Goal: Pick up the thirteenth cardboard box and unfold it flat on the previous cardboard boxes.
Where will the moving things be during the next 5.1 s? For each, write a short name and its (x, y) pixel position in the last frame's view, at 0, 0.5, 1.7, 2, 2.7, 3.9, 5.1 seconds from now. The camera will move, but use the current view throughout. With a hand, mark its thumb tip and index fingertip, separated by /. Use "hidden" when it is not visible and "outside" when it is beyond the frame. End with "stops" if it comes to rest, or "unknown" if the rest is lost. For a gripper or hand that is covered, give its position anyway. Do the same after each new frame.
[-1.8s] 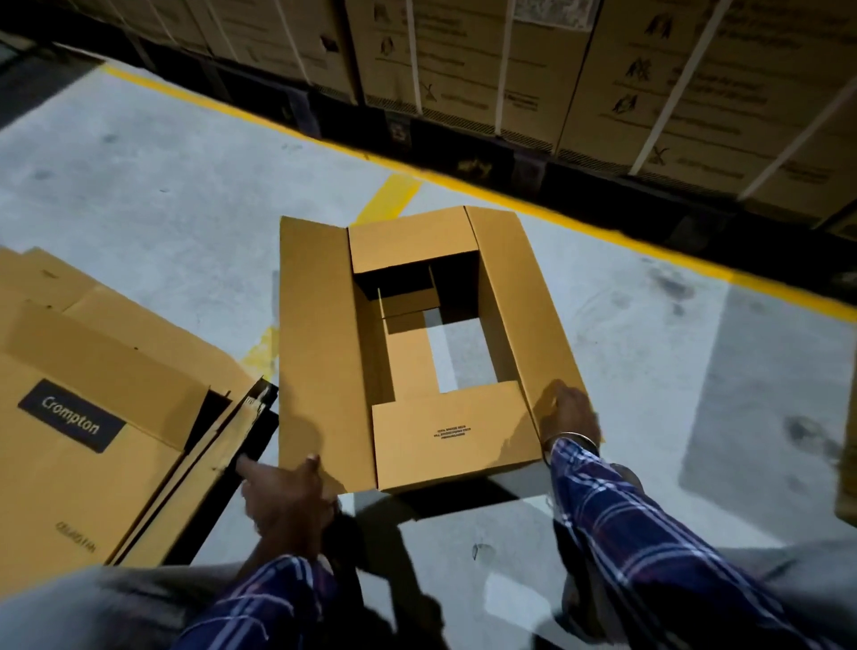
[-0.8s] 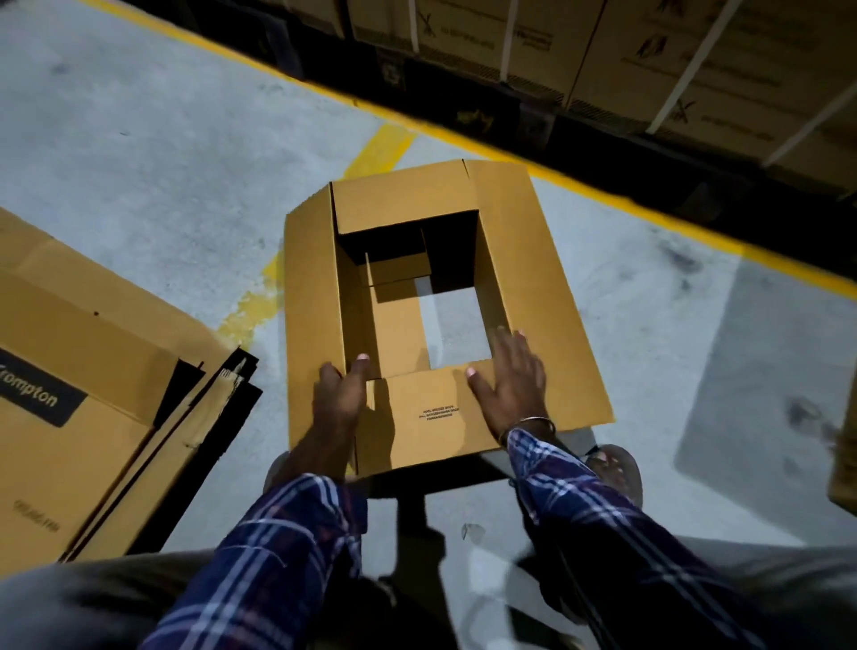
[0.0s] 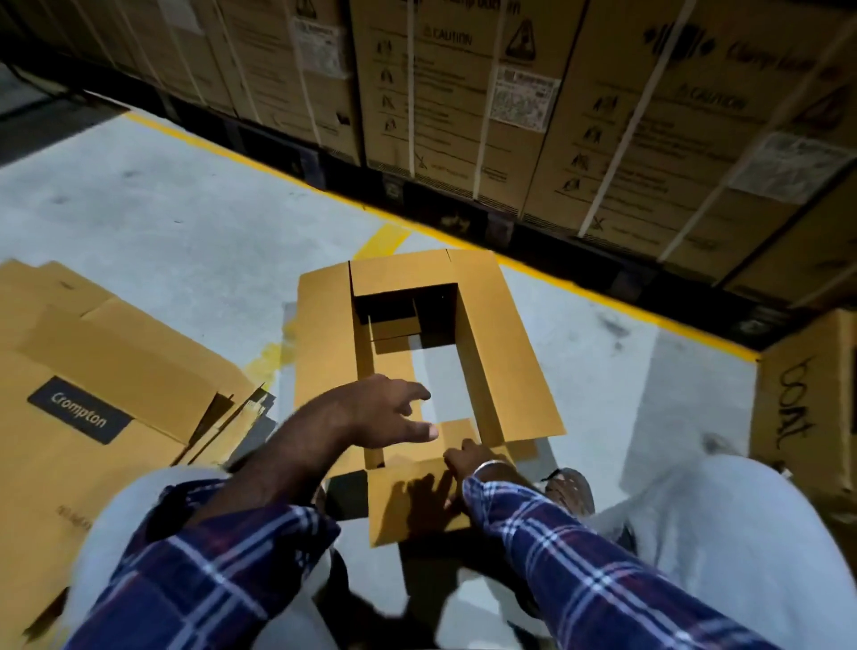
brown Crompton ceiling fan box: (422, 375) (419, 372) (425, 379) (426, 360) (457, 338) (447, 285) (439, 229)
left hand: (439, 428)/(430, 390) (447, 383)/(441, 349) (422, 394)/(414, 362) (419, 390)/(411, 361) (388, 336)/(364, 319) (272, 221)/(261, 211) (222, 218)/(282, 225)
right hand: (455, 503)/(454, 461) (426, 477)/(437, 454) (455, 471)/(447, 458) (447, 453)/(441, 447) (539, 366)/(522, 376) (528, 324)/(526, 308) (492, 301)/(494, 292)

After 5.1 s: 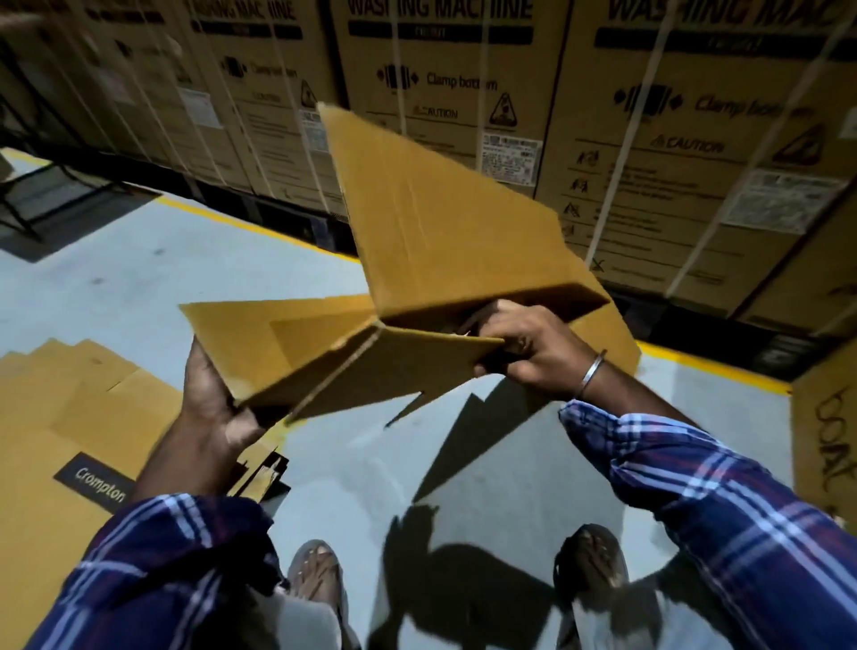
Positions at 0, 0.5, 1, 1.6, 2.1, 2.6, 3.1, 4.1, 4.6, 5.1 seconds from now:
brown Crompton ceiling fan box: (422, 302) (485, 358) (500, 362) (470, 385) (232, 400) outside outside (118, 492) stops
left hand: (220, 308)/(278, 307) (357, 398)/(351, 400) (393, 365)/(390, 363) (345, 389)/(343, 385) (98, 499)/(88, 485) outside (47, 636)/outside (560, 397)/(561, 363) outside outside

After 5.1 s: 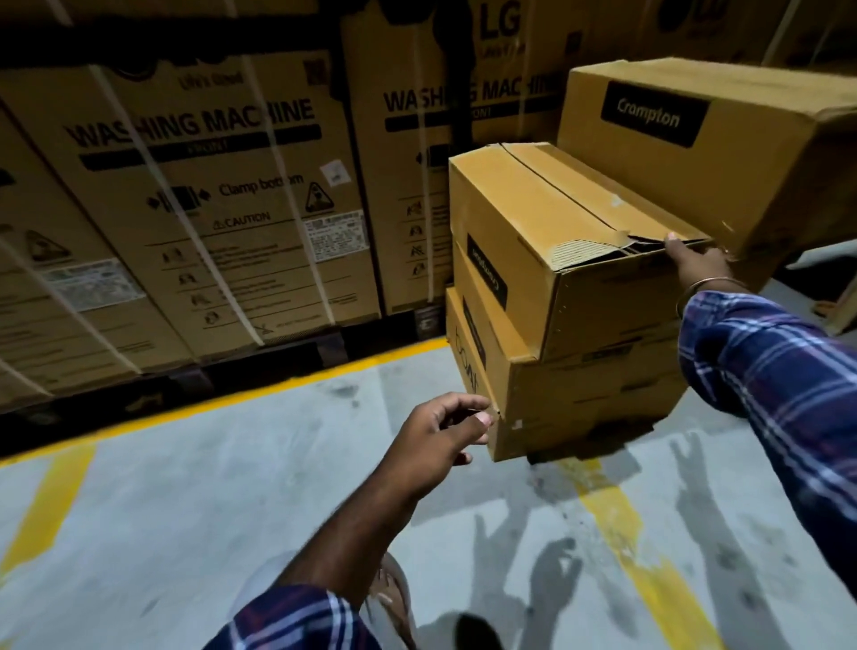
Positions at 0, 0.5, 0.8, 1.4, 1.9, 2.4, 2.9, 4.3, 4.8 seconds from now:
brown Crompton box with torn flap: (569, 248) (562, 246) (548, 254) (404, 284) (66, 488) (112, 585) (98, 606) (142, 617) (160, 618)
left hand: (483, 411)/(491, 403) (502, 353)/(493, 338) (508, 278)/(474, 290) (309, 321)/(296, 331) outside outside outside outside outside
right hand: (668, 235)/(705, 258) (658, 228)/(699, 251) (622, 252)/(658, 265) (475, 302)/(512, 305) (78, 489)/(140, 474) (123, 581)/(172, 564) (92, 627)/(164, 544) (224, 563)/(247, 545) (186, 608)/(257, 605)

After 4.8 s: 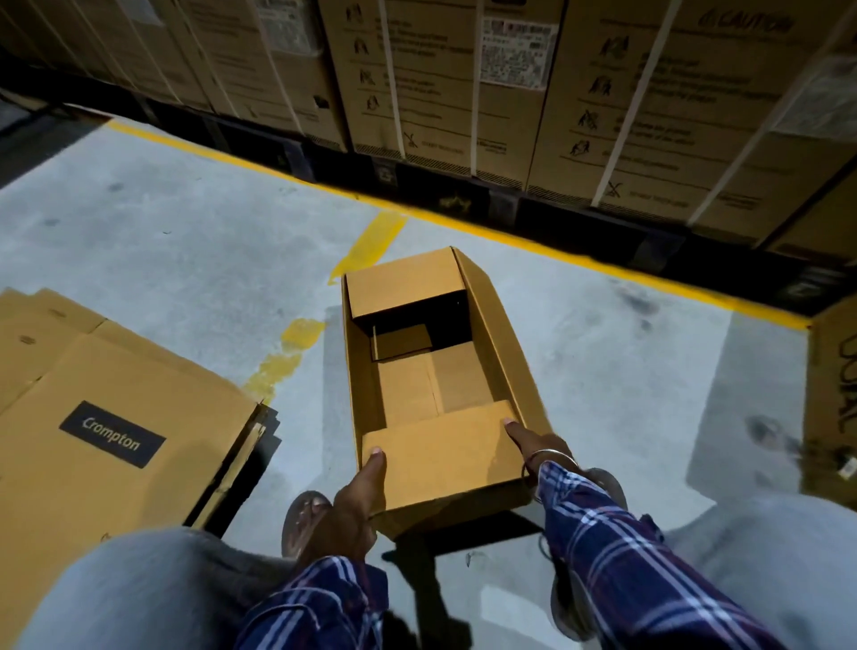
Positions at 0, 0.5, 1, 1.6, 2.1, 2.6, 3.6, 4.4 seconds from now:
brown Crompton box with torn flap: (435, 391) (429, 384) (408, 369) (416, 390) (427, 397) (420, 401) (421, 361) (418, 325)
left hand: (389, 451)/(376, 486) (370, 448)/(370, 477) (404, 426)/(358, 400) (460, 444)/(426, 420) (449, 451)/(426, 442) (474, 506)/(470, 502) (481, 429)/(484, 413) (383, 297)/(377, 277)
right hand: (495, 416)/(529, 452) (503, 402)/(517, 439) (529, 382)/(527, 393) (533, 375)/(534, 383) (536, 385)/(535, 383) (500, 391)/(523, 399) (495, 303)/(505, 275) (550, 304)/(585, 298)

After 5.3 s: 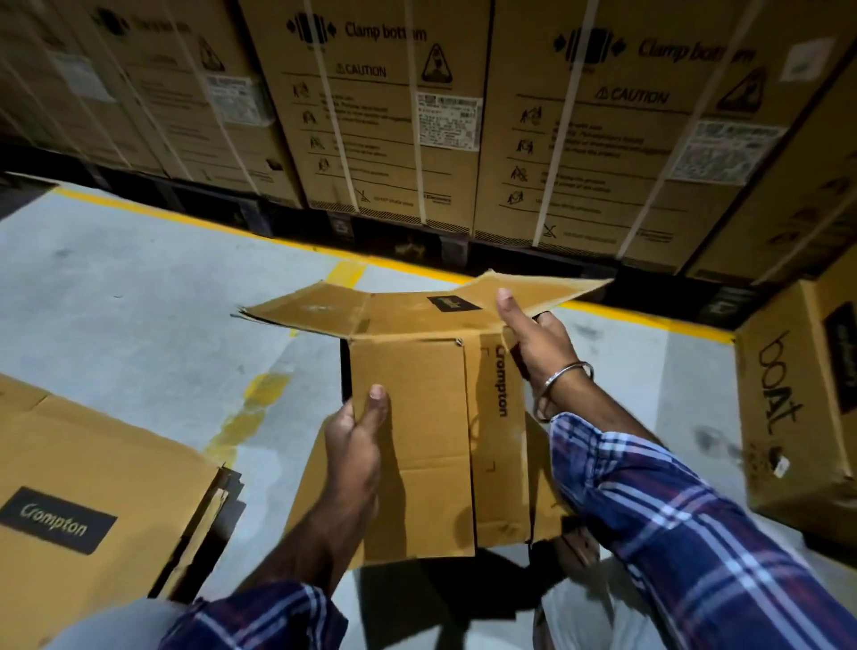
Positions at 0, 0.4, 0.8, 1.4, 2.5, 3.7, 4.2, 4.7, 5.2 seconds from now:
brown Crompton box with torn flap: (428, 409) (414, 420) (405, 420) (380, 414) (381, 305) (372, 323) (415, 330) (409, 353) (374, 371)
left hand: (382, 381)/(387, 384) (382, 393)/(388, 396) (371, 371)/(365, 382) (299, 384)/(304, 386) (214, 348)/(221, 337) (229, 308)/(236, 311) (336, 317)/(359, 326) (280, 428)/(276, 418) (350, 413)/(356, 354)
right hand: (496, 289)/(506, 327) (455, 343)/(462, 322) (439, 345)/(448, 316) (443, 322)/(444, 298) (456, 318)/(475, 303) (429, 455)/(420, 402) (471, 397)/(469, 312) (527, 348)/(490, 335) (409, 369)/(390, 346)

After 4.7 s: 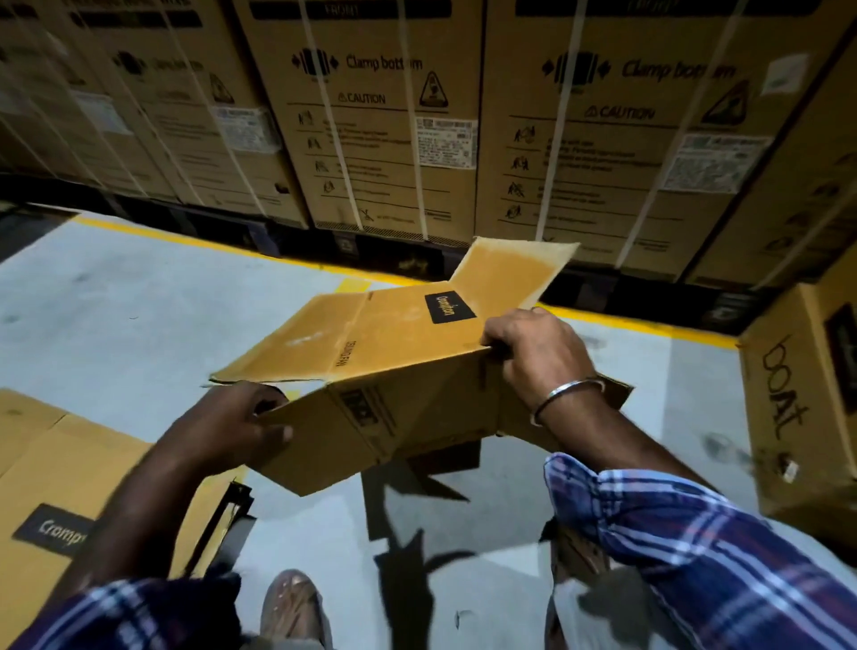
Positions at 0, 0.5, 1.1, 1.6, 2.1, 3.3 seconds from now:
brown Crompton box with torn flap: (408, 362) (375, 379) (383, 378) (364, 374) (405, 408) (374, 378)
left hand: (288, 437)/(284, 427) (353, 420)/(358, 364) (324, 381)/(325, 375) (336, 398)/(348, 376) (452, 503)/(452, 500) (266, 415)/(252, 386)
right hand: (521, 355)/(485, 343) (408, 376)/(389, 355) (500, 364)/(486, 346) (387, 440)/(434, 485) (485, 405)/(485, 393) (482, 382)/(483, 369)

